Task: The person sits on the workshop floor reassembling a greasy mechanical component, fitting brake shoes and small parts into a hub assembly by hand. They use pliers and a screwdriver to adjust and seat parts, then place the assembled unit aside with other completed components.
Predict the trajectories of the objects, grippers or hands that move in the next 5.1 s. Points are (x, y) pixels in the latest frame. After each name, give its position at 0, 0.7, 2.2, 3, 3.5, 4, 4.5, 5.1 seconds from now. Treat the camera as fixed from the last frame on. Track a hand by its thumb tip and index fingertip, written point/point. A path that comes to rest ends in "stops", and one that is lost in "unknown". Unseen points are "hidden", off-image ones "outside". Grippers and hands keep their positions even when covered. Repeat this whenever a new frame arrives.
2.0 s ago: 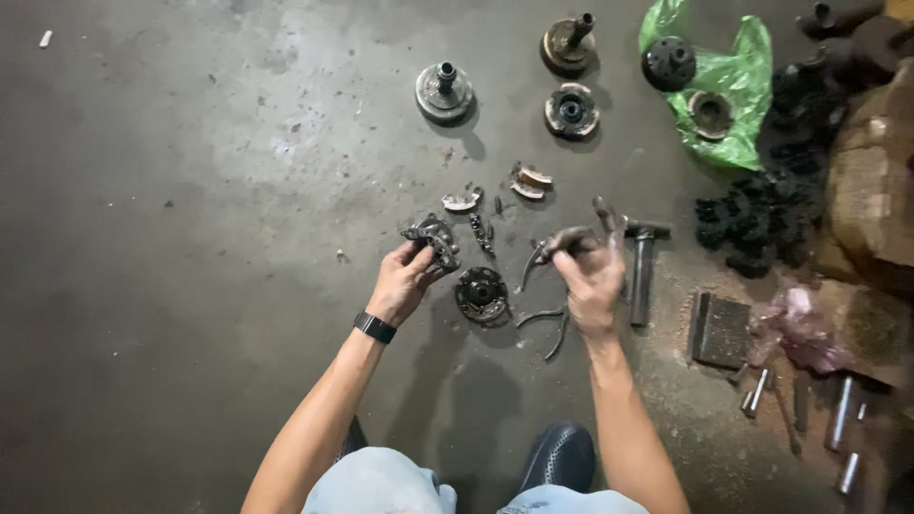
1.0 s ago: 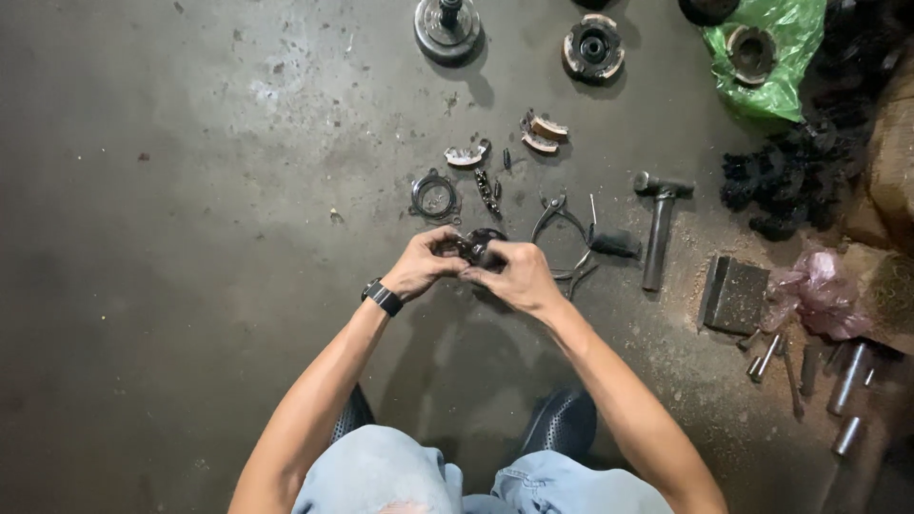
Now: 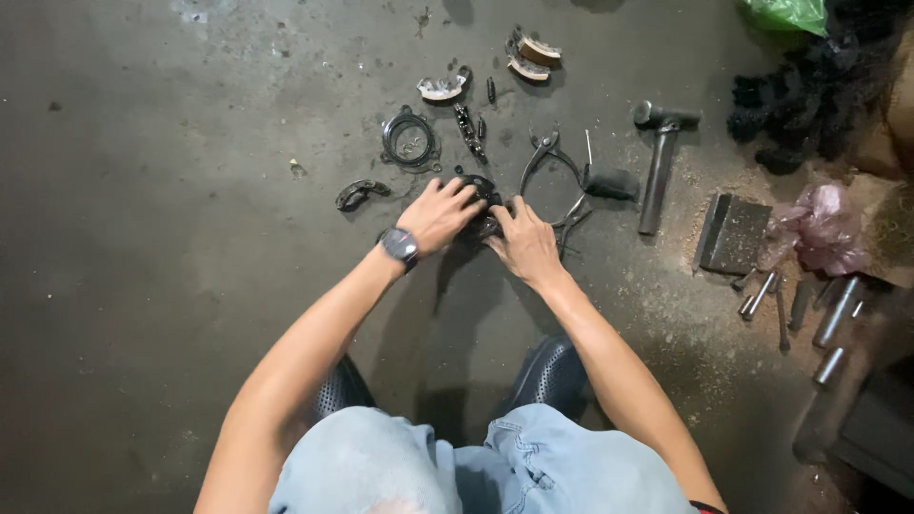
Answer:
round black clutch hub: (473, 207) (466, 208) (450, 203) stops
worn dark brake shoe: (488, 228) (484, 234) (495, 190) (409, 188) (422, 179) (425, 181) (427, 180) (380, 173)
thin screwdriver: hidden hidden hidden (521, 178) (468, 189) (462, 198) (459, 195) (494, 181)
left hand: (461, 213)/(479, 195) (459, 217)/(472, 200) (490, 217)/(478, 192) (406, 187)/(406, 165) (418, 187)/(427, 172) (427, 195)/(430, 174) (430, 192)/(434, 174) (397, 179)/(391, 157)
right hand: (489, 241)/(495, 206) (484, 249)/(494, 209) (487, 191)/(497, 183) (515, 158)/(508, 166) (475, 196)/(468, 177) (463, 204)/(462, 193) (465, 202)/(463, 190) (482, 191)/(497, 180)

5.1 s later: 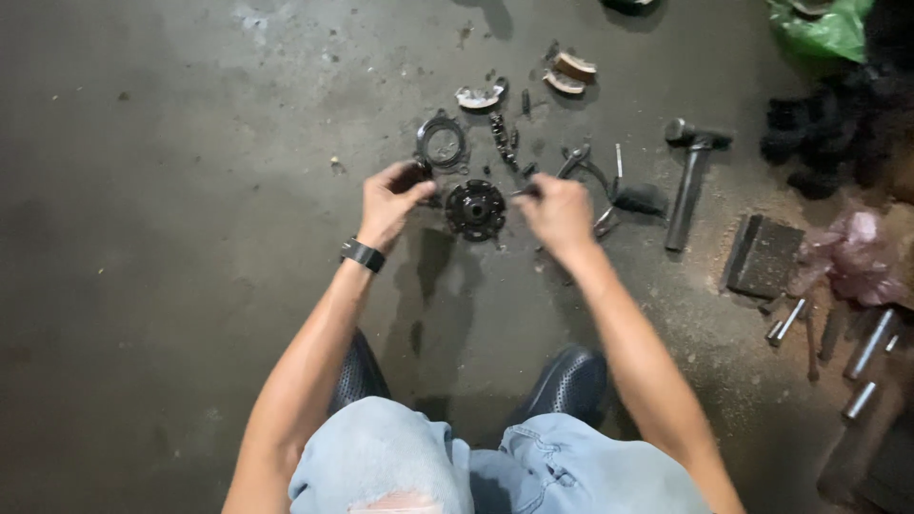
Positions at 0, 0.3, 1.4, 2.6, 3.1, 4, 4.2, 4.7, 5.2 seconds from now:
worn dark brake shoe: (392, 194) (392, 194) (392, 194) (392, 194) hidden hidden (415, 204) (739, 134) hidden
worn dark brake shoe: (411, 177) (391, 187) (403, 198) (403, 198) hidden hidden (416, 204) (735, 134) hidden
worn dark brake shoe: (503, 140) (503, 140) (501, 203) (468, 206) (403, 189) (354, 195) (370, 193) (440, 236) (425, 262)
thin screwdriver: (523, 193) (575, 182) (520, 198) (496, 236) (564, 182) (633, 237) stops
left hand: (428, 184)/(423, 162) (389, 195)/(379, 174) (485, 217)/(495, 202) (471, 222)/(476, 196) (409, 201)/(399, 178) (373, 206)/(368, 188) (386, 194)/(380, 180) (450, 247)/(452, 233) (436, 274)/(435, 264)
right hand: (510, 202)/(526, 192) (565, 194)/(567, 177) (535, 199)/(518, 181) (476, 254)/(504, 244) (563, 188)/(565, 176) (407, 210)/(401, 197) (428, 213)/(428, 195) (752, 124)/(751, 121) (786, 73)/(769, 71)

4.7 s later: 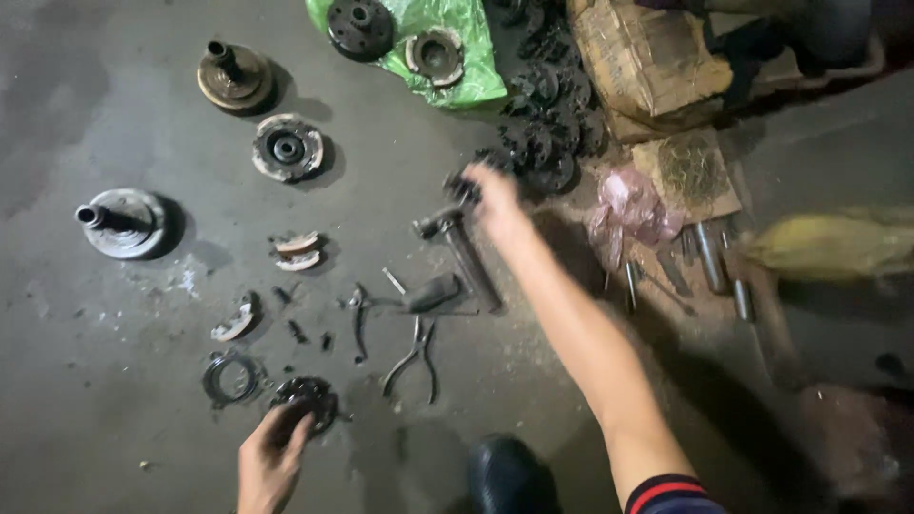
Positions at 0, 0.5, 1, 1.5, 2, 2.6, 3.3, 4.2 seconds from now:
worn dark brake shoe: (291, 420) (293, 453) (293, 432) hidden hidden hidden hidden hidden
pale-lined brake shoe: (299, 260) (299, 260) (299, 260) (299, 260) (299, 260) (299, 260) (299, 260) (318, 426)
left hand: (309, 421)/(306, 405) (310, 454)/(309, 441) (307, 430)/(297, 417) (317, 410)/(307, 392) (322, 404)/(316, 393) (317, 407)/(312, 394) (308, 414)/(305, 389) (310, 409)/(307, 385)
right hand: (471, 170)/(469, 168) (453, 135)/(445, 137) (395, 329)/(391, 330) (349, 421)/(343, 408) (348, 408)/(338, 393) (334, 408)/(332, 395) (332, 246)/(328, 226) (345, 416)/(327, 384)

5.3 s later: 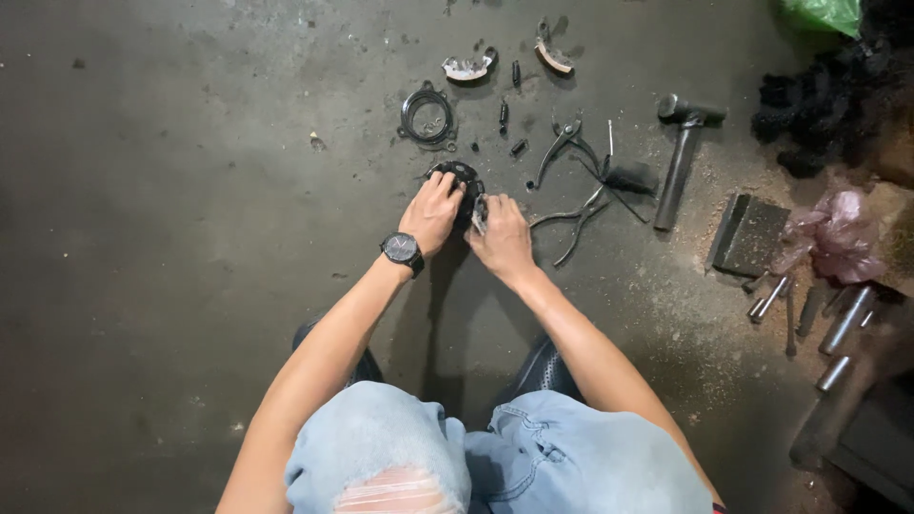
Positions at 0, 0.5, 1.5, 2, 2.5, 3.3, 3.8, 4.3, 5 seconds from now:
pale-lined brake shoe: (478, 214) hidden hidden hidden hidden (394, 193) (399, 181) stops
pale-lined brake shoe: (553, 57) (553, 57) (479, 216) (479, 218) (484, 215) (463, 242) (453, 244) (454, 246) (445, 254)
pale-lined brake shoe: (468, 69) (468, 69) (468, 69) (468, 69) (468, 69) (528, 178) (512, 204) (482, 191) (482, 193)
right hand: (473, 233)/(485, 202) (514, 167)/(522, 151) (473, 235)/(482, 196) (478, 232)/(483, 196) (504, 165)/(513, 139) (517, 184)/(522, 167) (527, 189)/(505, 192) (483, 205)/(482, 170) (486, 206)/(478, 175)

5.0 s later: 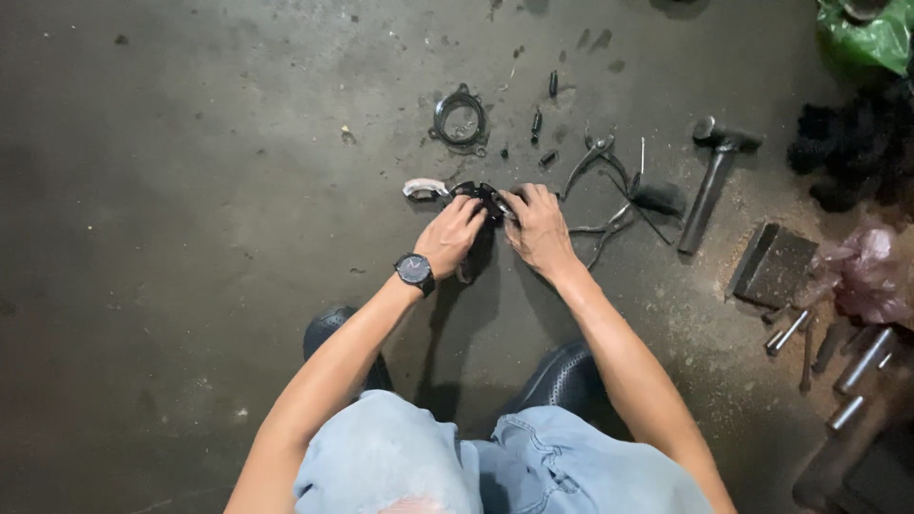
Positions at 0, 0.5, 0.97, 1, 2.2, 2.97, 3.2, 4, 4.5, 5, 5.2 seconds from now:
pale-lined brake shoe: (424, 188) (426, 186) (416, 213) (415, 213) (425, 193) (442, 169) (458, 157) (475, 160) (473, 155) (479, 149) (478, 149)
pale-lined brake shoe: (466, 270) (455, 272) (478, 271) (478, 272) (481, 261) hidden hidden (420, 236) (458, 260) stops
pale-lined brake shoe: (506, 207) (506, 212) (472, 175) (468, 182) (513, 163) (528, 194) (528, 211) (528, 217) (528, 221) (505, 224) (503, 225)
small black rubber damper: (558, 197) (558, 197) (558, 197) (558, 197) (558, 197) (564, 193) (568, 186) (488, 197) hidden hidden hidden
small black rubber damper: (504, 154) (504, 154) (504, 154) (504, 154) (505, 209) hidden hidden hidden hidden hidden hidden
right hand: (508, 220)/(503, 188) (508, 225)/(505, 192) (518, 197)/(521, 172) (517, 195)/(519, 170) (504, 217)/(508, 205) (566, 197)/(571, 182) (564, 191)/(568, 178) (499, 205)/(497, 192) (542, 144)/(555, 136) (495, 192)/(496, 182) (491, 189)/(493, 180)

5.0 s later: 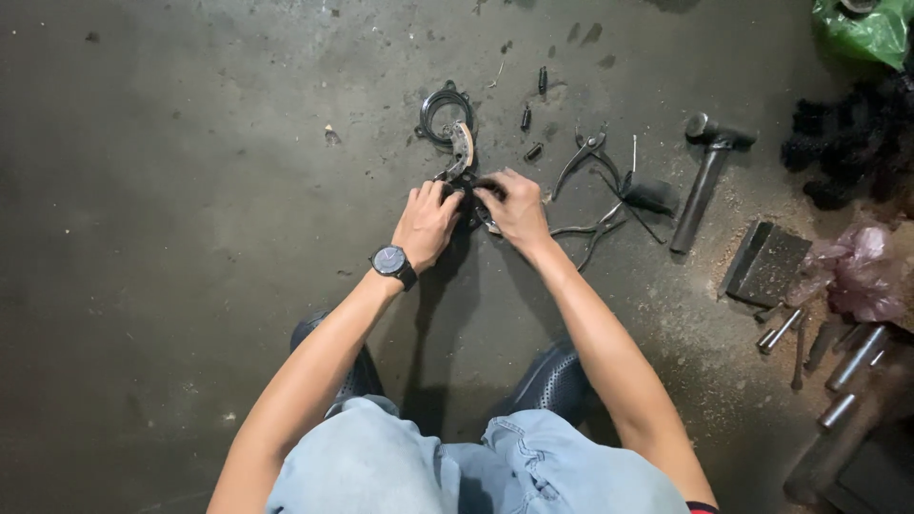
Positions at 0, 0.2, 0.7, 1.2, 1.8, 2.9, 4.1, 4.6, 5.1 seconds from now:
pale-lined brake shoe: (463, 147) (462, 147) (453, 148) (422, 173) (419, 173) hidden (474, 163) (459, 174) (460, 171)
pale-lined brake shoe: (490, 224) (489, 225) hidden hidden hidden (501, 240) (494, 246) (498, 217) (495, 217)
left hand: (456, 216)/(461, 192) (453, 213)/(460, 192) (450, 187)/(470, 156) (453, 216)/(451, 187) (447, 216)/(458, 194) (476, 217)/(458, 158) (452, 233)/(481, 162) (480, 248)/(461, 169) (480, 244)/(461, 167)
right hand: (479, 191)/(481, 180) (476, 188)/(477, 179) (482, 193)/(482, 174) (473, 195)/(469, 180) (471, 192)/(470, 173) (490, 250)/(509, 220) (486, 254)/(504, 216) (503, 217)/(504, 191) (494, 195)/(505, 175)

